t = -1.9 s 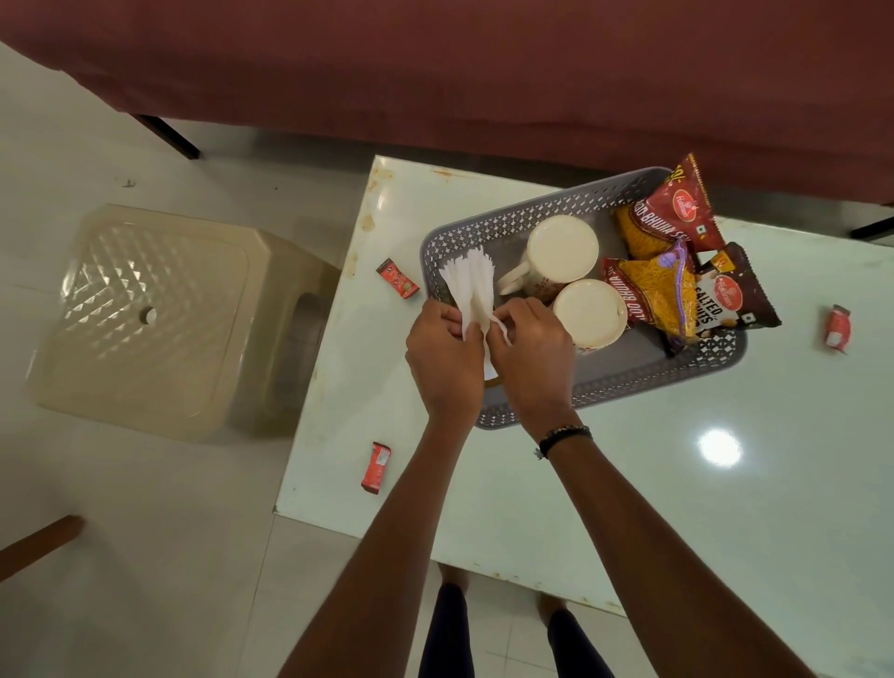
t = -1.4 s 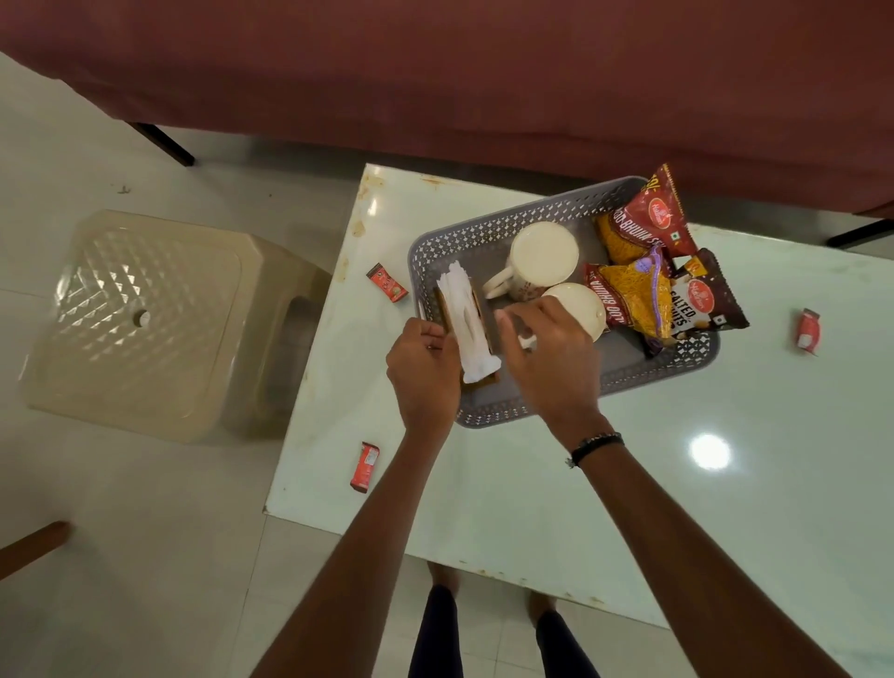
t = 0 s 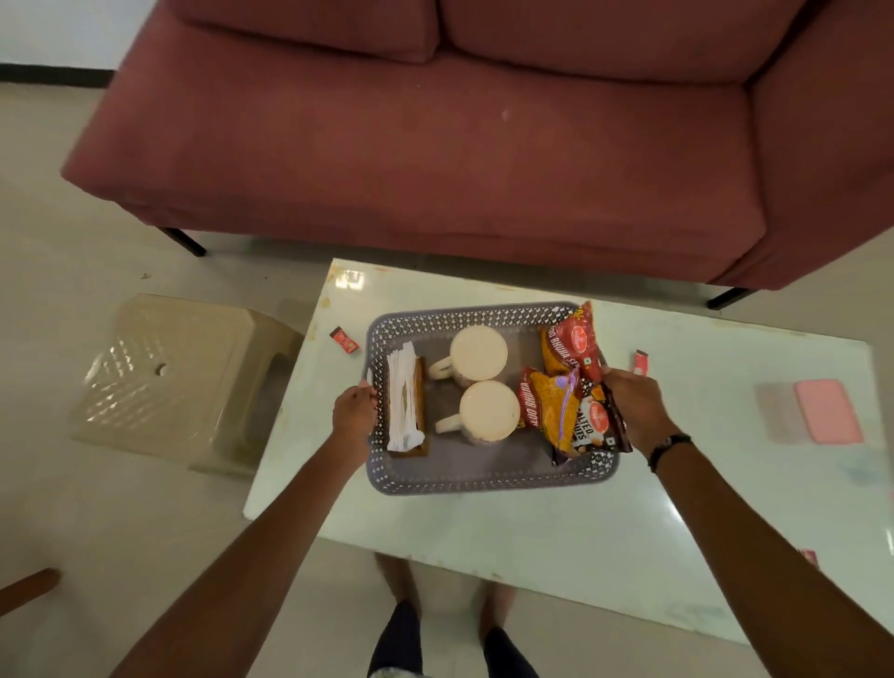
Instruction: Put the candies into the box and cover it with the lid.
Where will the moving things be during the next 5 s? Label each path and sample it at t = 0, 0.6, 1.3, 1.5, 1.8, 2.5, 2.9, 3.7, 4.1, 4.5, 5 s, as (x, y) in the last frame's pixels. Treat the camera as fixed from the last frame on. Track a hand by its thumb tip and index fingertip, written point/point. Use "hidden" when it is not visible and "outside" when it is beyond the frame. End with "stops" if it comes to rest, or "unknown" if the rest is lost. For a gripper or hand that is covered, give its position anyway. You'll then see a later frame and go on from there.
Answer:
grey perforated plastic tray: (492, 398) (541, 513) (546, 434) (543, 422) stops
pink box lid: (828, 411) (828, 411) (828, 411) (828, 411) (828, 411) (828, 411) (828, 411) (814, 400) (793, 414) (789, 427) (790, 438)
small clear plastic box: (803, 412) (803, 412) (803, 412) (803, 412) (803, 412) (803, 412) (803, 412) (798, 406) (780, 420) (756, 421) (730, 434)
left hand: (362, 383)/(379, 399) (407, 472)/(422, 483) (443, 410)/(450, 408) (445, 402)/(450, 399) (442, 393)/(449, 394) (439, 395)/(440, 394) (602, 393)/(600, 377) (786, 433)/(773, 416) (783, 421)/(757, 421) (798, 405)/(776, 416) (735, 410)/(740, 425)
right hand: (594, 375)/(591, 383) (675, 521)/(664, 527) (660, 450)/(649, 452) (648, 431)/(637, 435) (644, 429)/(634, 433) (649, 428)/(638, 423) (732, 432)/(732, 417) (796, 419)/(846, 396) (781, 424)/(822, 407) (797, 425)/(809, 406) (820, 441)/(798, 421)

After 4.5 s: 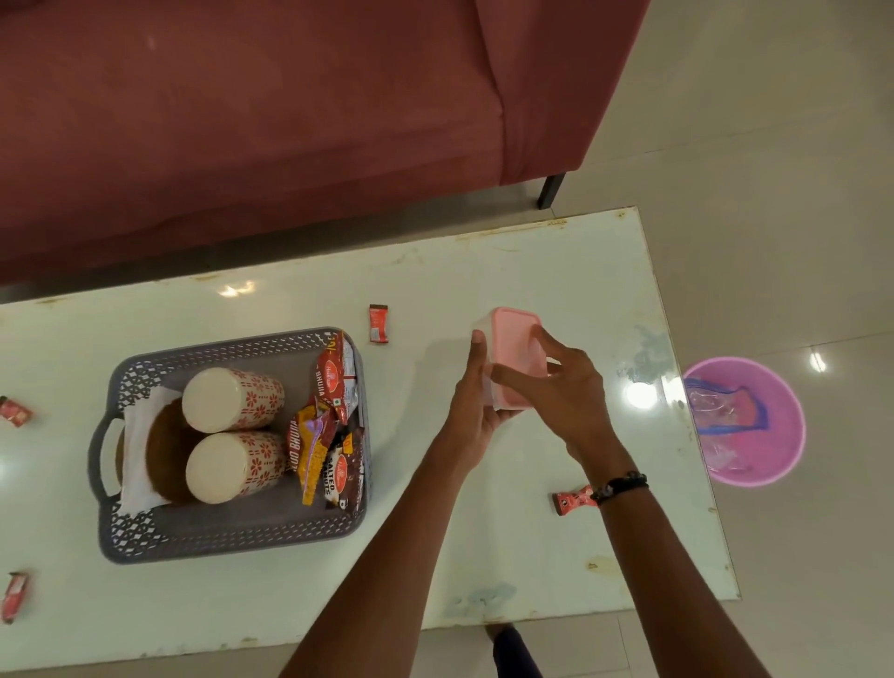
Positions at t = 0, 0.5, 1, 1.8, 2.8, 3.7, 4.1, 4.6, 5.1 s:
pink box lid: (517, 358) (531, 367) (573, 393) (599, 374) stops
small clear plastic box: (489, 359) (494, 374) (488, 383) (500, 382) stops
red wrapped candy: (574, 499) (574, 499) (574, 499) (578, 499) (497, 389) (504, 389) stops
red wrapped candy: (14, 597) (14, 597) (14, 597) (14, 597) (14, 597) (14, 597) (14, 597) (9, 586) (5, 517)
left hand: (488, 336)/(514, 343) (456, 354)/(488, 365) (484, 379)/(472, 374) (485, 452)/(478, 439) (398, 347)/(389, 310) (388, 409)/(399, 390) (82, 521)/(82, 501) (17, 584)/(4, 587) (25, 514)/outside
right hand: (489, 364)/(525, 326) (522, 375)/(522, 347) (575, 401)/(559, 385) (563, 504)/(573, 475) (508, 409)/(498, 386) (433, 386)/(420, 369) (114, 440)/(98, 430) outside outside

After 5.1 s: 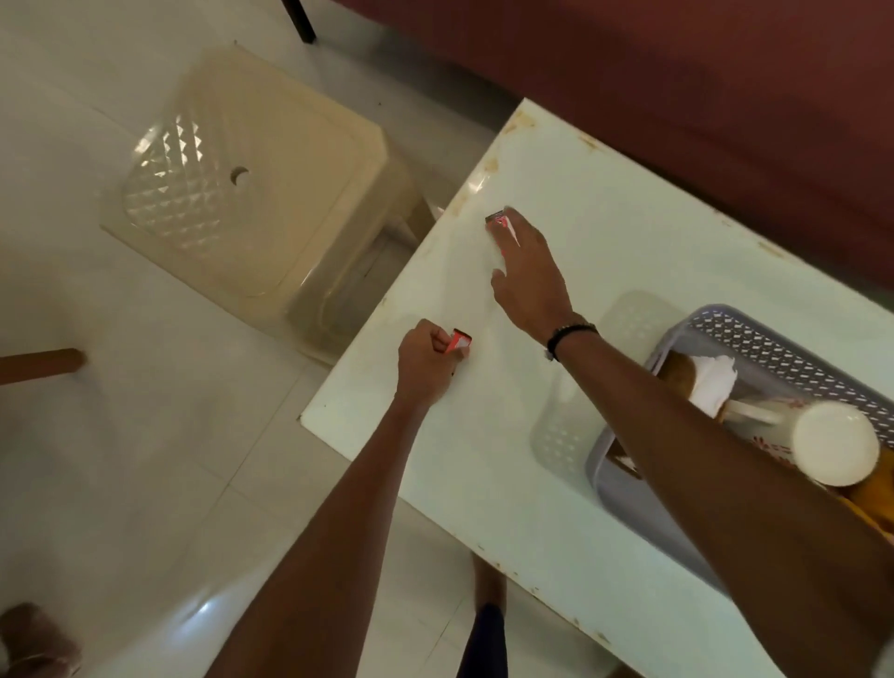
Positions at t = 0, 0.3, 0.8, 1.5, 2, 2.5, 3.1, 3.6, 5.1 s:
red wrapped candy: (457, 343) (458, 343) (460, 347) outside outside outside outside hidden hidden
red wrapped candy: (503, 225) (493, 246) (660, 358) outside outside outside outside hidden hidden
left hand: (464, 349)/(447, 347) (465, 354)/(449, 345) (471, 353)/(458, 344) outside outside outside outside outside outside
right hand: (506, 269)/(492, 220) (517, 282)/(494, 247) (542, 370)/(520, 357) outside outside outside outside outside outside

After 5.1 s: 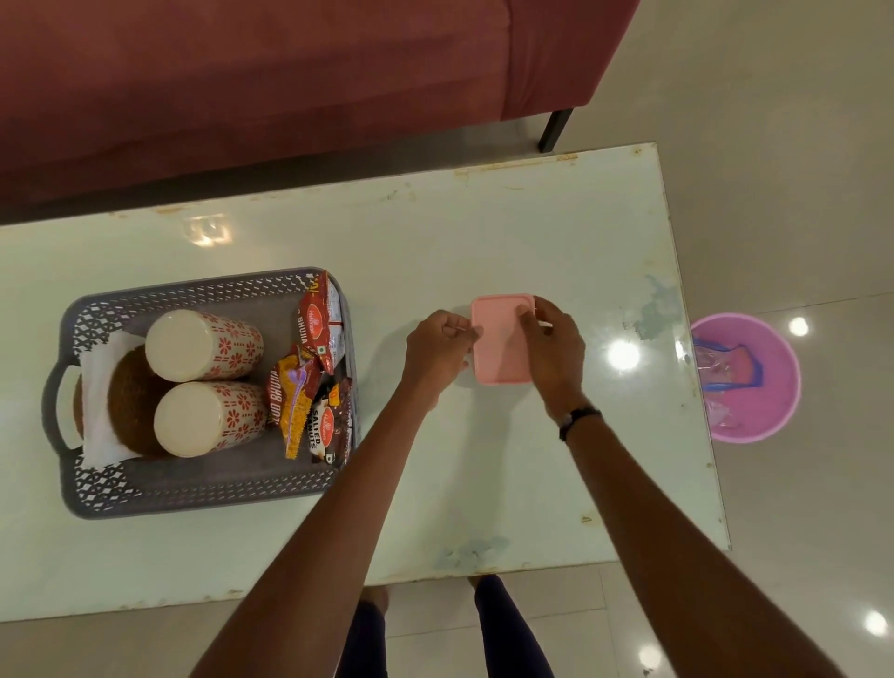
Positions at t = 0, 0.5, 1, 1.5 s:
pink box lid: (504, 338) (504, 346) (433, 354) (388, 361)
small clear plastic box: (497, 343) (500, 350) (432, 358) (389, 364)
left hand: (479, 330)/(472, 329) (475, 327)/(469, 323) (459, 441)/(450, 394) (428, 453)/(407, 399)
right hand: (524, 311)/(530, 300) (520, 319)/(528, 312) (457, 363)/(462, 356) (408, 366)/(416, 358)

